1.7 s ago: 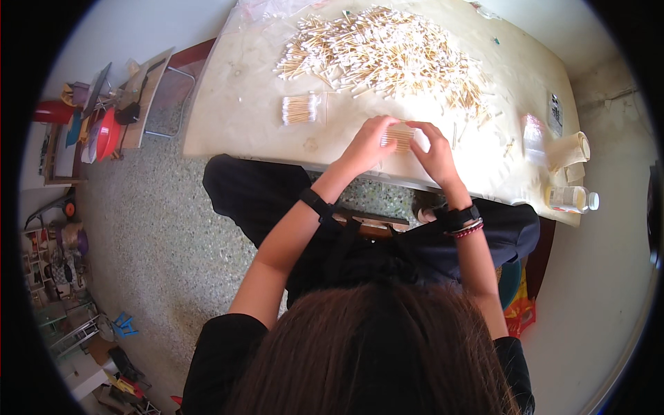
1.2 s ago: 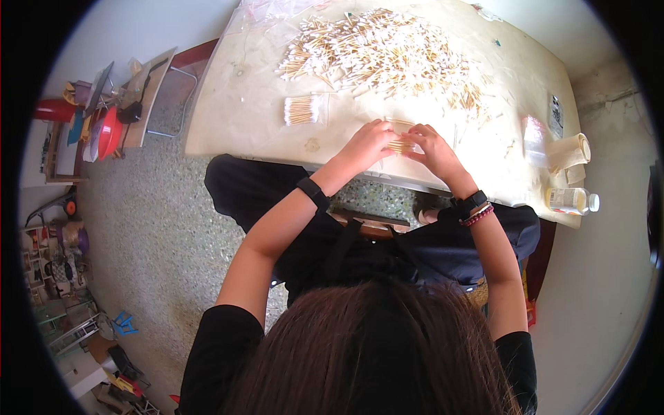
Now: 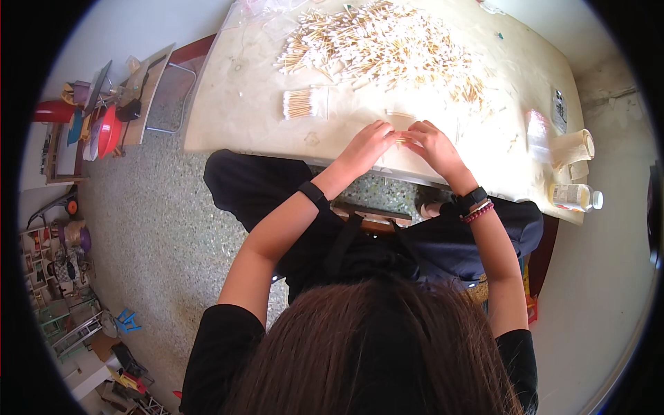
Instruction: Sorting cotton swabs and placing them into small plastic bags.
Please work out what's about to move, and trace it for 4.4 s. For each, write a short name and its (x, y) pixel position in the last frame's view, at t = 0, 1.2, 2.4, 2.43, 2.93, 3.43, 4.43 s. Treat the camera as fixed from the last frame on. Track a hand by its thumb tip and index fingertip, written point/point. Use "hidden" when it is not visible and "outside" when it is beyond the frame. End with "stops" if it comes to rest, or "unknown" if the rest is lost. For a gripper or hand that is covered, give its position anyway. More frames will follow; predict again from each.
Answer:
right hand: (409, 145)/(403, 136) (406, 144)/(406, 138) (396, 147)/(405, 144) (394, 145)/(404, 144) (404, 129)/(405, 158) (406, 127)/(406, 157) (404, 130)/(400, 163)

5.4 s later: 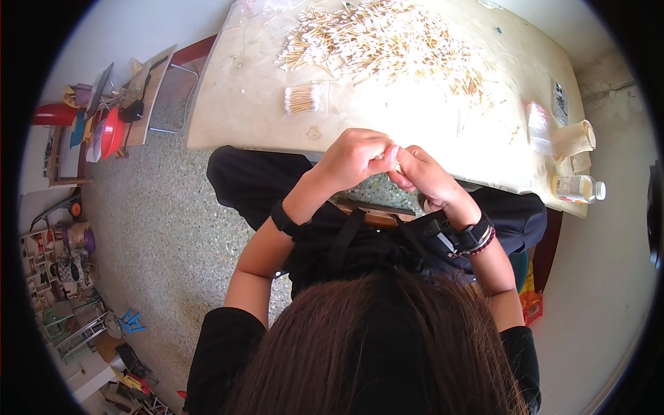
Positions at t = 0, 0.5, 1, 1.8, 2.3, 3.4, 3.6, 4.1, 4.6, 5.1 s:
bundle of cotton swabs: (397, 166) (394, 159) (398, 155) (390, 156) (402, 149) (406, 147) (406, 145) hidden hidden hidden
small clear zip bag of cotton swabs: (306, 99) (306, 99) (306, 99) (304, 100) (375, 133) (381, 138) (382, 134) stops
left hand: (398, 152)/(388, 157) (393, 141)/(379, 157) (398, 138)/(385, 151) (325, 98)/(318, 99) (392, 150)/(387, 142) (403, 155)/(396, 126) (400, 151)/(398, 125) (403, 148)/(413, 128) (403, 146)/(410, 125) (403, 150)/(407, 125)
right hand: (390, 143)/(404, 181) (396, 143)/(395, 178) (402, 143)/(401, 174) (396, 149)/(395, 179) (411, 140)/(406, 164) (413, 139)/(415, 156) (414, 138)/(415, 155) (411, 133)/(411, 140) (400, 137)/(407, 121) (413, 147)/(411, 142)

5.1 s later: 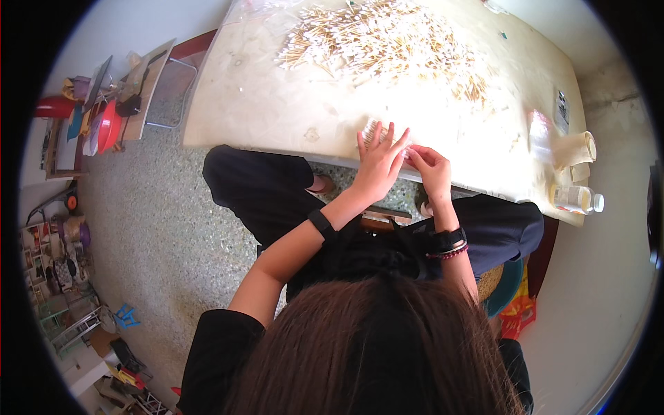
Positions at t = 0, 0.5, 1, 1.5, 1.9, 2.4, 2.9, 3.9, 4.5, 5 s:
left hand: (402, 154)/(407, 129) (395, 152)/(382, 116) (396, 155)/(382, 117) (396, 155)/(385, 117) stops
right hand: (412, 151)/(410, 146) (414, 146)/(411, 145) (413, 150)/(412, 143) (410, 155)/(414, 139) (412, 153)/(420, 133) (413, 151)/(417, 137) (413, 145)/(412, 145) (410, 145)/(413, 135) (411, 152)/(409, 149) (409, 152)/(407, 149)

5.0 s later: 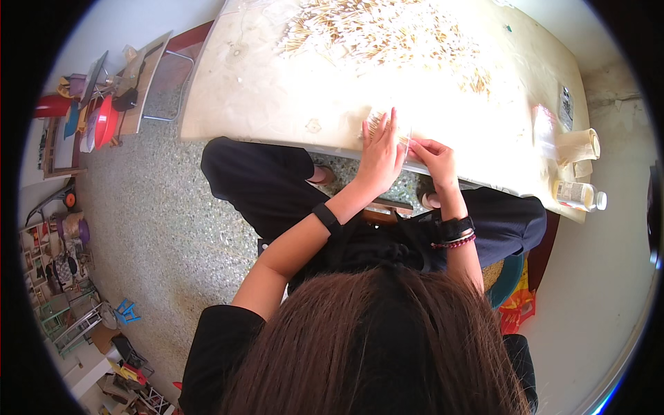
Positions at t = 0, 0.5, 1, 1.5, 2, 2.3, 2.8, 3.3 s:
left hand: (400, 145)/(392, 110) (398, 145)/(392, 110) (397, 143)/(392, 109) (382, 123)/(366, 88) stops
right hand: (413, 144)/(411, 140) (405, 138)/(403, 136) (403, 139)/(406, 133) (402, 140)/(403, 133) (404, 136)/(407, 132) (401, 132)/(406, 130) stops

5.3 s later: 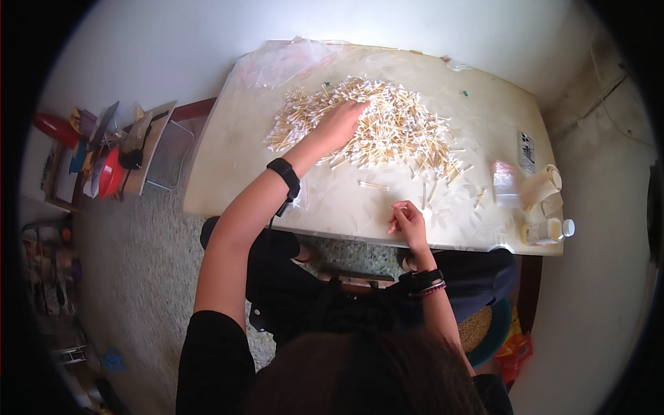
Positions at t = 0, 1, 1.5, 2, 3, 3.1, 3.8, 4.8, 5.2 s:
bundle of cotton swabs: hidden (349, 110) (317, 92) (345, 130) (357, 192) (354, 190) (350, 187) (375, 204) (378, 199)
left hand: (351, 124)/(363, 104) (346, 122)/(356, 112) (319, 86)/(327, 87) (343, 110)/(339, 128) (359, 180)/(373, 191) (357, 177)/(364, 196) (352, 176)/(363, 190) (380, 205)/(382, 192) (381, 200)/(380, 199)
right hand: (396, 211)/(392, 208) (396, 208)/(392, 207) (398, 208)/(394, 205) (400, 205)/(396, 200) (370, 207)/(385, 183) (366, 209)/(378, 189) (387, 197)/(395, 186) (382, 195)/(370, 186) (375, 211)/(371, 190)

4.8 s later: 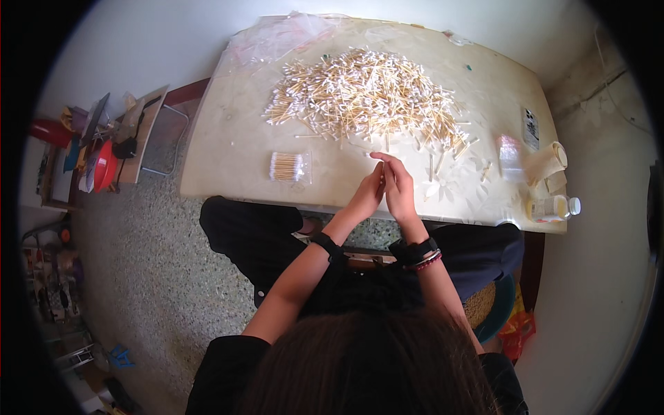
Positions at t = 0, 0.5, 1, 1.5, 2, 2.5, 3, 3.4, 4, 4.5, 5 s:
left hand: (385, 178)/(387, 164) (386, 172)/(385, 171) (379, 142)/(388, 176) (369, 144)/(379, 168) (372, 158)/(376, 154) (372, 174)/(372, 171) (369, 199)/(370, 176) (370, 195)/(372, 168) (373, 188)/(371, 161) (376, 181)/(370, 154) (371, 165)/(369, 146)
right hand: (388, 167)/(375, 158) (381, 184)/(376, 162) (398, 168)/(390, 170) (386, 171)/(370, 170) (383, 168)/(379, 187) (392, 177)/(392, 163) (371, 203)/(382, 175) (371, 195)/(384, 168) (373, 187)/(385, 159) (375, 181)/(385, 154) (381, 176)/(381, 159)

